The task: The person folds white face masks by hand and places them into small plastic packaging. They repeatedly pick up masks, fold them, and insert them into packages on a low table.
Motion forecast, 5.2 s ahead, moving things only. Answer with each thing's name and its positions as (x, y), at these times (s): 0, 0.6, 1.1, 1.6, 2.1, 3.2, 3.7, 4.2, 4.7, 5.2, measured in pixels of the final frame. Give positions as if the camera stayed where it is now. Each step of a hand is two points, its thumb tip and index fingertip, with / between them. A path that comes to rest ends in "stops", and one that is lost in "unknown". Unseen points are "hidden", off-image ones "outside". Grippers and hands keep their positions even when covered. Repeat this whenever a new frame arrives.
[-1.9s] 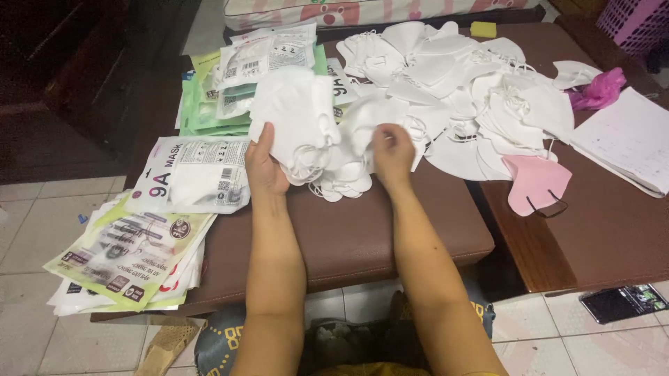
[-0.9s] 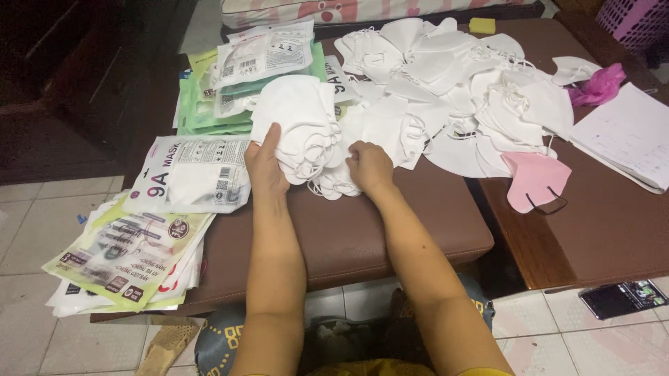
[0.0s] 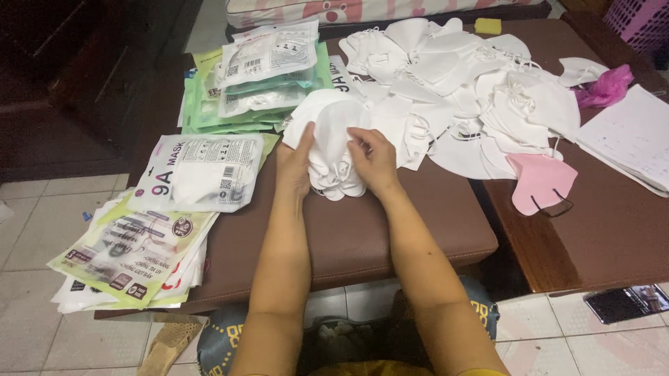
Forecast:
stack of white masks: (322, 138) (292, 121) (294, 122) (300, 127) (329, 148) (301, 130) (299, 132) (292, 131) (291, 130) (333, 143)
white face mask: hidden (360, 137) (358, 136) (360, 139) (348, 127) hidden hidden hidden hidden hidden
white face mask: hidden hidden hidden hidden hidden (364, 139) (382, 123) hidden hidden hidden
white face mask: hidden hidden hidden hidden hidden hidden hidden (359, 144) (370, 123) (337, 131)
left hand: (318, 121)/(310, 118) (272, 118)/(262, 112) (278, 120)/(265, 114) (288, 122)/(272, 115) (320, 140)/(319, 130) (271, 119)/(270, 116) (272, 120)/(268, 118) (262, 122)/(259, 120) (267, 117)/(261, 116) (328, 129)/(321, 129)
right hand: (350, 144)/(349, 130) (354, 160)/(369, 135) (358, 154)/(374, 123) (373, 132)/(375, 129) (382, 125)/(384, 124) (364, 145)/(373, 131) (409, 117)/(407, 119) (380, 129)/(381, 122) (393, 125)/(396, 120) (367, 130)/(368, 132)

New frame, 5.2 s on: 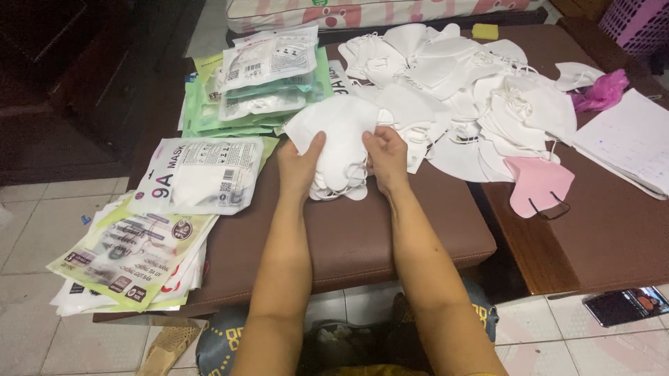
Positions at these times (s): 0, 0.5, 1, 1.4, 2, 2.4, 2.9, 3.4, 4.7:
stack of white masks: (332, 146) (286, 126) (289, 126) (288, 130) (309, 138) (301, 134) (309, 137) (328, 147) (333, 150)
white face mask: hidden (347, 158) (349, 156) (383, 115) (312, 126) hidden hidden hidden hidden
white face mask: hidden hidden hidden hidden hidden (372, 140) (371, 131) (341, 131) hidden
left hand: (327, 132)/(320, 132) (264, 122)/(256, 120) (269, 122)/(256, 119) (273, 122)/(260, 120) (298, 129)/(285, 126) (288, 123)/(273, 121) (300, 129)/(287, 123) (320, 134)/(310, 127) (324, 135)/(321, 135)
right hand: (366, 133)/(367, 135) (344, 169)/(357, 146) (351, 162)/(362, 138) (404, 123)/(402, 117) (378, 140)/(380, 134) (378, 162)/(381, 143) (396, 131)/(393, 113) (366, 129)/(367, 121) (425, 114)/(428, 115)

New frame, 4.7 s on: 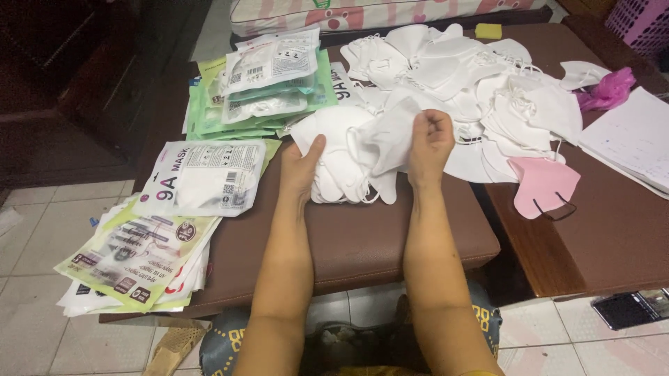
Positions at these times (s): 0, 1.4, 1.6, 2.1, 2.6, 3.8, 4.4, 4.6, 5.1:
stack of white masks: (334, 151) (344, 157) (344, 156) (354, 165) (352, 166) (325, 150) (348, 154) (349, 158) (356, 152)
small bunch of white masks: hidden (401, 176) (401, 174) (367, 157) hidden hidden hidden hidden hidden
left hand: (325, 136)/(323, 136) (337, 141)/(334, 140) (331, 141)/(329, 140) (324, 133)/(339, 148) (342, 143)/(338, 135) (299, 150)/(313, 143) (325, 134)/(320, 130) (342, 145)/(333, 133) (452, 230)/(442, 227)
right hand: (426, 114)/(428, 115) (394, 157)/(405, 146) (403, 146)/(409, 141) (381, 132)/(386, 133) (357, 140)/(362, 136) (372, 152)/(381, 140) (371, 130)/(383, 121) (350, 140)/(381, 116) (368, 136)/(388, 115)

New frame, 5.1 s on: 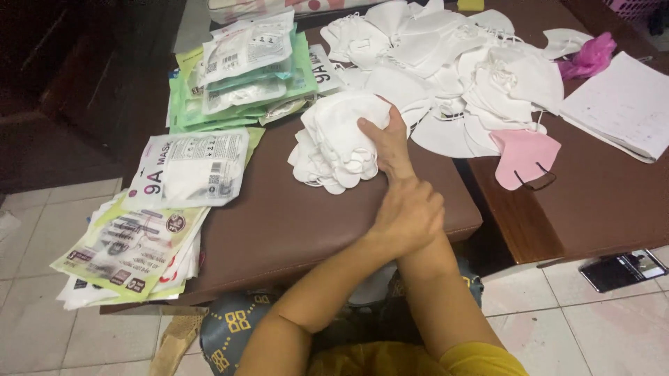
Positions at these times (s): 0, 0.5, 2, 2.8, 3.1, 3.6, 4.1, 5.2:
stack of white masks: (343, 136) (341, 136) (289, 130) (319, 139) (321, 138) (315, 139) (260, 128) (274, 124)
small bunch of white masks: hidden hidden hidden hidden hidden hidden (326, 143) (335, 131)
left hand: (442, 210)/(433, 208) (455, 218)/(448, 231) (286, 119)/(271, 106) (300, 124)/(290, 127) (307, 128)/(300, 128) (301, 122)/(296, 125) (281, 122)/(273, 115) (262, 122)/(262, 113)
right hand: (354, 119)/(373, 95) (351, 122)/(370, 97) (354, 136)/(365, 120) (362, 114)/(372, 100) (366, 109)/(370, 103) (360, 115)/(363, 110) (341, 141)/(352, 118) (339, 149)/(348, 124)

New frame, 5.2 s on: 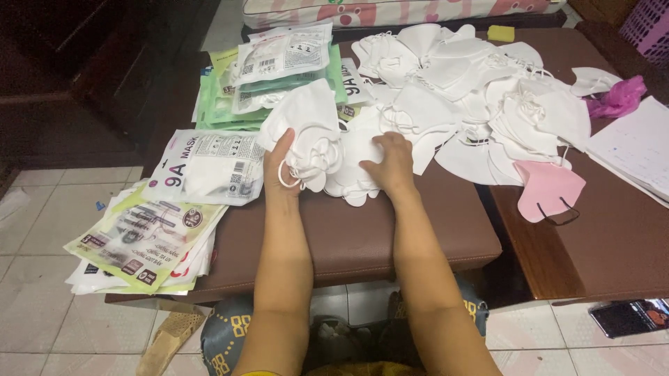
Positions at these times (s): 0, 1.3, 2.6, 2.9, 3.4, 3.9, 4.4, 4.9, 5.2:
stack of white masks: (305, 134) (328, 139) (364, 138) (356, 139) (360, 151) (338, 151) (327, 126) (324, 139) (321, 138)
small bunch of white masks: (361, 146) (415, 127) hidden hidden hidden hidden hidden hidden hidden
left hand: (294, 131)/(294, 122) (323, 133)/(307, 129) (337, 155)/(311, 112) (365, 170)/(340, 119) (348, 159)/(329, 129) (338, 149)/(320, 116) (338, 132)/(312, 121) (331, 143)/(314, 123) (324, 140)/(312, 125)
right hand: (364, 164)/(375, 141) (423, 130)/(441, 122) (367, 154)/(369, 140) (361, 164)/(369, 137) (358, 161)/(366, 140) (351, 162)/(351, 149) (360, 143)/(365, 119) (359, 162)/(359, 140) (364, 159)/(359, 136)

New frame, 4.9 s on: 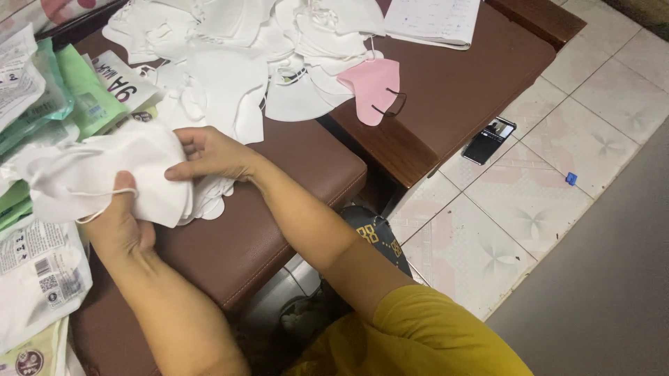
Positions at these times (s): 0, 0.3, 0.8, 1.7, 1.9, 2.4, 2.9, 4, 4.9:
stack of white masks: (110, 175) (108, 176) (126, 174) (117, 178) (118, 177) (118, 178) stops
left hand: (128, 172)/(88, 162) (117, 174)/(93, 164) (120, 171)/(122, 157) (117, 169)/(128, 157) (116, 170)/(124, 156) stops
right hand: (168, 177)/(154, 152) (172, 170)/(152, 147) (176, 159)/(161, 141) (161, 166)/(156, 152) (158, 161)/(146, 127) (166, 167)/(157, 146) (165, 154)/(161, 145) (170, 174)/(160, 146) (163, 152)/(154, 143)

